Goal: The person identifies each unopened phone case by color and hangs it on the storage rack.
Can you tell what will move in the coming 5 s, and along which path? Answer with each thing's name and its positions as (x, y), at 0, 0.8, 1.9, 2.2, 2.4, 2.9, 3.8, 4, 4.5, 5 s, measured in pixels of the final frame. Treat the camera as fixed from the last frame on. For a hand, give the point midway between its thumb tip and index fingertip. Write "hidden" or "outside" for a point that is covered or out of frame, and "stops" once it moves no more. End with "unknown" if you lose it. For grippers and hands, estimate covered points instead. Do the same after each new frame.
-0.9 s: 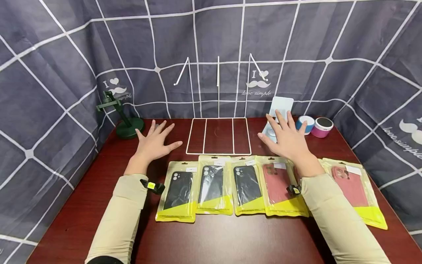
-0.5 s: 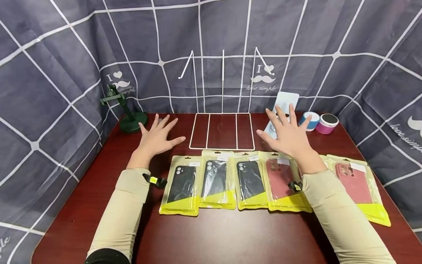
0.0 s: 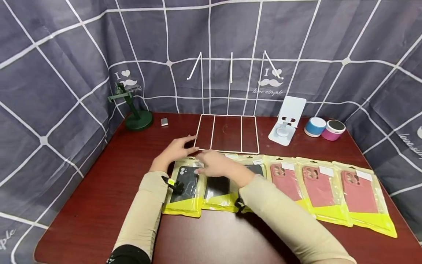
black phone case in yellow pouch: (185, 186) (188, 185) (232, 115) (236, 105) (233, 99) (231, 90) stops
black phone case in yellow pouch: (219, 186) (219, 186) (219, 186) (219, 186) (219, 186) (219, 186) (219, 186) (219, 186) (220, 179) (221, 172)
right hand: (201, 165) (196, 167) (240, 88) (243, 84) (242, 80) (244, 73) (230, 151) (230, 160) (231, 154) (233, 146)

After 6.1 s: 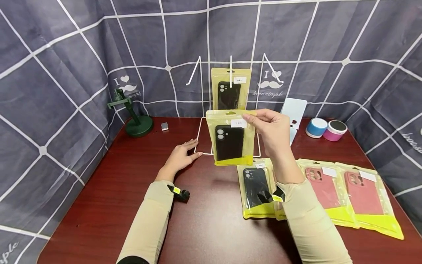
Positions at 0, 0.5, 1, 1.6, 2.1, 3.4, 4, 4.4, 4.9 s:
black phone case in yellow pouch: (231, 138) (228, 123) (229, 115) (230, 101) stops
right hand: (247, 116) (247, 98) (245, 89) (247, 82) (248, 83) (259, 147) (261, 164) stops

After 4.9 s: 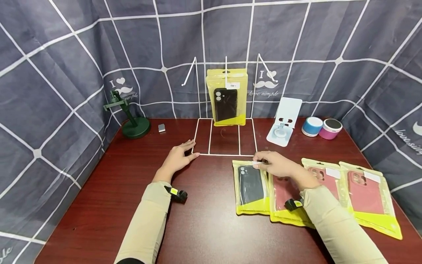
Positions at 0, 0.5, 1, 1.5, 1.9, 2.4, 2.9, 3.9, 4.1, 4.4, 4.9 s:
black phone case in yellow pouch: (251, 187) (248, 180) (250, 167) (252, 156) (245, 138) (232, 119) (230, 114) (228, 107) stops
right hand: (257, 166) (254, 155) (259, 140) (265, 133) (258, 116) (241, 91) (237, 89) (243, 91) (255, 102) (279, 134) (296, 166)

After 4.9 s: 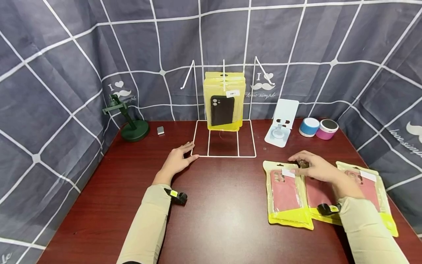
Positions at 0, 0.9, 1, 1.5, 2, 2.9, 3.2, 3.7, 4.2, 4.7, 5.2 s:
pink phone case in yellow pouch: (287, 194) (284, 187) (284, 185) (281, 173) (279, 153) (271, 112) (265, 105) stops
pink phone case in yellow pouch: (320, 193) (320, 193) (320, 193) (320, 193) (320, 193) (320, 193) (320, 193) (320, 193) (320, 193) (319, 192) (305, 184)
right hand: (294, 166) (293, 160) (294, 157) (298, 142) (298, 126) (293, 85) (289, 82) (288, 81) (295, 115) (321, 168) (311, 159)

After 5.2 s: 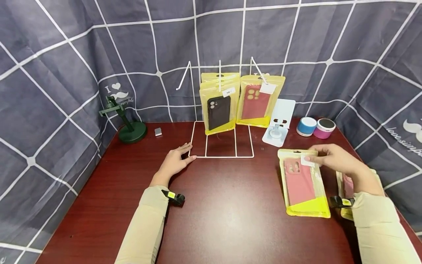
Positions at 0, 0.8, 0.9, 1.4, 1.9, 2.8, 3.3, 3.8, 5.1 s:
pink phone case in yellow pouch: (302, 183) (283, 118) (276, 116) (265, 112) (259, 102) stops
pink phone case in yellow pouch: (348, 188) (348, 188) (348, 188) (348, 188) (348, 188) (348, 188) (365, 194) hidden (285, 112)
right hand: (308, 158) (299, 92) (296, 88) (280, 85) (274, 81) (318, 120) (374, 179) unknown

